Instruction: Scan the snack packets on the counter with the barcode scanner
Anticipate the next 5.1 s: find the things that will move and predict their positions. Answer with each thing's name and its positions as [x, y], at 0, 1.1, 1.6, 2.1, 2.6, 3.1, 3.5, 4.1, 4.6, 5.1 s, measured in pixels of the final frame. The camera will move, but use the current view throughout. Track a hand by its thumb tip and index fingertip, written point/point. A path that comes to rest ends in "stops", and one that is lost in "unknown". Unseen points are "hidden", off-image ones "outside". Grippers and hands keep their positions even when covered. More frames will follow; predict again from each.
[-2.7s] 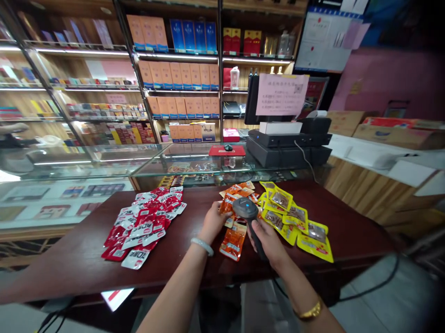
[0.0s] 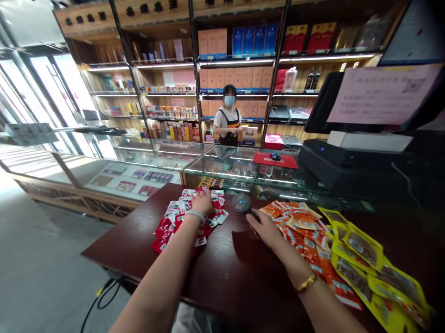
black barcode scanner: [246, 208] [257, 208] [256, 208] [256, 209] [256, 210] [256, 211] [257, 210] [251, 213] stops
red and white snack packet: hidden [231, 198] [250, 213] [250, 213] [250, 213] [250, 213] [250, 213] hidden hidden hidden
red and white snack packet: hidden hidden hidden [226, 220] [230, 225] [242, 239] [245, 244] [232, 199] [235, 204] hidden
left hand: [217, 212]/[209, 193] [229, 196]/[222, 195] [233, 208]/[230, 199] [223, 207]/[218, 196] [230, 216]/[219, 212] [227, 206]/[225, 202] [239, 239]/[240, 227] [224, 198]/[223, 199] [235, 206]/[237, 199] unknown
right hand: [247, 216]/[246, 215] [259, 210]/[259, 219] [260, 209]/[260, 220] [259, 210]/[259, 221] [257, 211]/[258, 221] stops

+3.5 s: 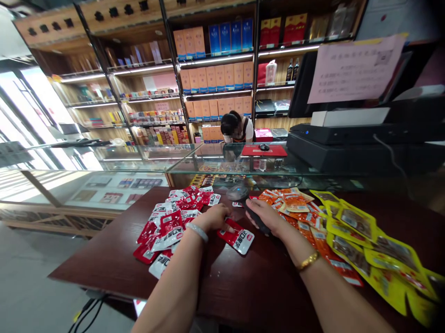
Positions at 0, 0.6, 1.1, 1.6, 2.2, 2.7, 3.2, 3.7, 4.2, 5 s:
red and white snack packet: [236, 237] [219, 192] [223, 197] hidden hidden hidden hidden hidden hidden hidden
red and white snack packet: hidden hidden hidden hidden [225, 201] [225, 199] [224, 190] [214, 197] [219, 197] [232, 197]
left hand: [231, 233]/[232, 221] [213, 193]/[211, 195] [225, 200]/[227, 193] unknown
right hand: [245, 199]/[248, 211] [243, 203]/[247, 215] [242, 204]/[246, 214] [244, 202]/[248, 214] [245, 200]/[250, 212] [248, 198]/[251, 209] [248, 197]/[252, 209] [249, 197]/[251, 210] [247, 199]/[251, 211] [253, 198]/[258, 212]

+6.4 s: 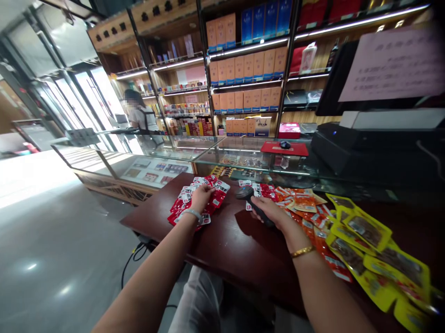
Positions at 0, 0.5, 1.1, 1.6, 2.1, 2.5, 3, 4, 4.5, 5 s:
black barcode scanner: [250, 197] [249, 196] [239, 203] [237, 200] [242, 195] [237, 201] [239, 199] [243, 203] [245, 200] [252, 197]
red and white snack packet: [219, 191] [233, 190] hidden hidden hidden hidden hidden hidden hidden hidden
red and white snack packet: hidden hidden [193, 214] [205, 210] [221, 206] [246, 218] stops
red and white snack packet: hidden hidden hidden hidden hidden [199, 219] [208, 215] [261, 227] stops
red and white snack packet: hidden hidden hidden hidden hidden hidden hidden [214, 202] [222, 204] [225, 188]
left hand: [214, 189]/[212, 193] [232, 185]/[232, 187] [197, 209]/[187, 209] [209, 210]/[202, 205] [226, 209]/[217, 200] [203, 216]/[192, 214] [208, 216]/[204, 212] [215, 208]/[209, 197] [221, 207]/[214, 203] [225, 188]/[221, 191]
right hand: [250, 197]/[254, 208] [252, 196]/[254, 207] [242, 204]/[246, 212] [240, 202]/[244, 212] [247, 197]/[248, 207] [242, 202]/[246, 213] [243, 201]/[246, 211] [248, 203]/[252, 213] [249, 201]/[252, 211] [258, 197]/[259, 207]

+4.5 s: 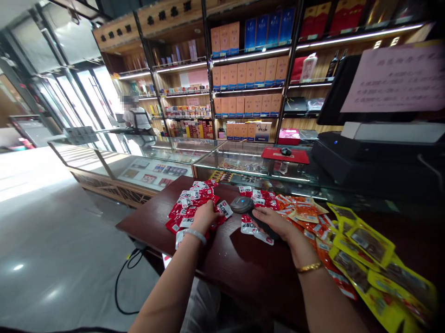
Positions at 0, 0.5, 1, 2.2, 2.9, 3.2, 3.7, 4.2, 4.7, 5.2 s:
black barcode scanner: [247, 209] [255, 206] [253, 207] [240, 238] [244, 241] [239, 242] [239, 243] [248, 240] [239, 245] [245, 248]
red and white snack packet: [222, 211] [226, 195] [237, 207] hidden hidden hidden hidden hidden hidden hidden
red and white snack packet: hidden [188, 237] [188, 237] [207, 231] hidden hidden hidden hidden hidden hidden
red and white snack packet: hidden hidden hidden hidden [194, 215] [205, 227] [216, 236] [236, 222] hidden hidden
red and white snack packet: hidden hidden hidden [175, 224] [175, 224] [175, 224] [175, 224] [175, 224] [176, 221] [208, 224]
left hand: [221, 214]/[214, 209] [226, 194]/[222, 197] [241, 214]/[237, 203] [210, 236]/[203, 235] [214, 231]/[205, 214] [216, 251]/[215, 229] [214, 242]/[204, 235] [234, 222]/[231, 210] [193, 231]/[190, 222] [211, 220]/[206, 221]
right hand: [252, 211]/[254, 220] [261, 207]/[262, 217] [259, 209]/[262, 219] [244, 248]/[247, 260] [246, 250]/[249, 260] [240, 251]/[242, 258] [241, 252]/[242, 261] [251, 249]/[254, 261] [240, 254]/[243, 262] [248, 259]/[249, 267]

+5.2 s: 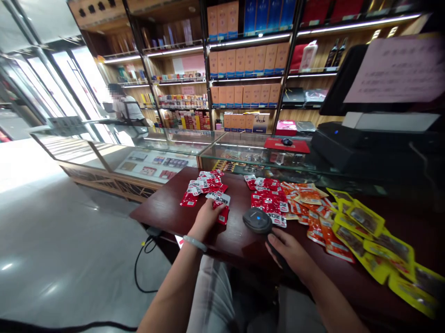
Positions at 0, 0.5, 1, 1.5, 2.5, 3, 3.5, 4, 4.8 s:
black barcode scanner: [261, 226] [268, 224] [264, 220] [264, 216] [262, 203] [257, 208] [267, 196] [271, 196] [252, 199]
red and white snack packet: [221, 209] [245, 194] hidden hidden hidden hidden hidden hidden hidden
red and white snack packet: hidden [216, 194] [215, 193] [232, 203] [239, 205] stops
red and white snack packet: hidden hidden hidden hidden hidden [204, 179] [244, 187] [255, 189] hidden
red and white snack packet: hidden hidden hidden hidden hidden hidden hidden [216, 188] [229, 190]
left hand: [223, 206]/[218, 207] [242, 192]/[240, 196] [233, 203]/[222, 192] [229, 210]/[221, 203] [230, 186]/[225, 177] [217, 191]/[207, 182] [241, 195]/[239, 180] [257, 197]/[252, 178] [231, 195]/[225, 189]
right hand: [266, 234]/[265, 242] [275, 230]/[274, 240] [270, 225]/[271, 236] [267, 220]/[269, 231] [265, 205]/[266, 216] [260, 210]/[262, 220] [270, 200]/[271, 211] [274, 199]/[274, 210] [254, 201]/[257, 211]

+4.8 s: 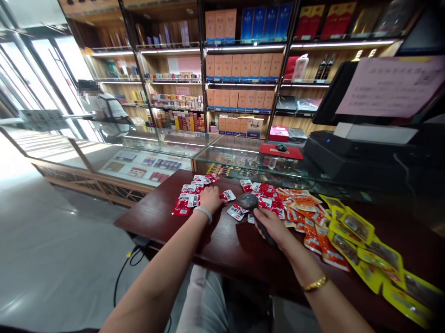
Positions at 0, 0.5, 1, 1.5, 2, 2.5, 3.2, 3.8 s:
black barcode scanner: [251, 206] [256, 208] [263, 208] [256, 212] [256, 206] [266, 205] [236, 211] [236, 213]
red and white snack packet: [226, 196] [231, 184] [247, 188] hidden hidden hidden hidden hidden
red and white snack packet: hidden hidden [206, 201] [206, 201] [233, 197] [248, 192] hidden hidden
red and white snack packet: [181, 209] [181, 209] [181, 209] [181, 209] [181, 209] [181, 209] [174, 210] [216, 195]
left hand: [227, 201]/[221, 194] [230, 185]/[228, 187] [247, 186]/[248, 186] [206, 208]/[201, 196] [233, 205]/[226, 195] [250, 200]/[245, 192] [186, 204]/[177, 206] [211, 193]/[209, 194]
right hand: [254, 208]/[256, 218] [260, 212]/[261, 222] [268, 211]/[269, 223] [260, 215]/[261, 226] [261, 210]/[261, 221] [271, 210]/[271, 222] [239, 215]/[241, 224] [239, 218]/[242, 228]

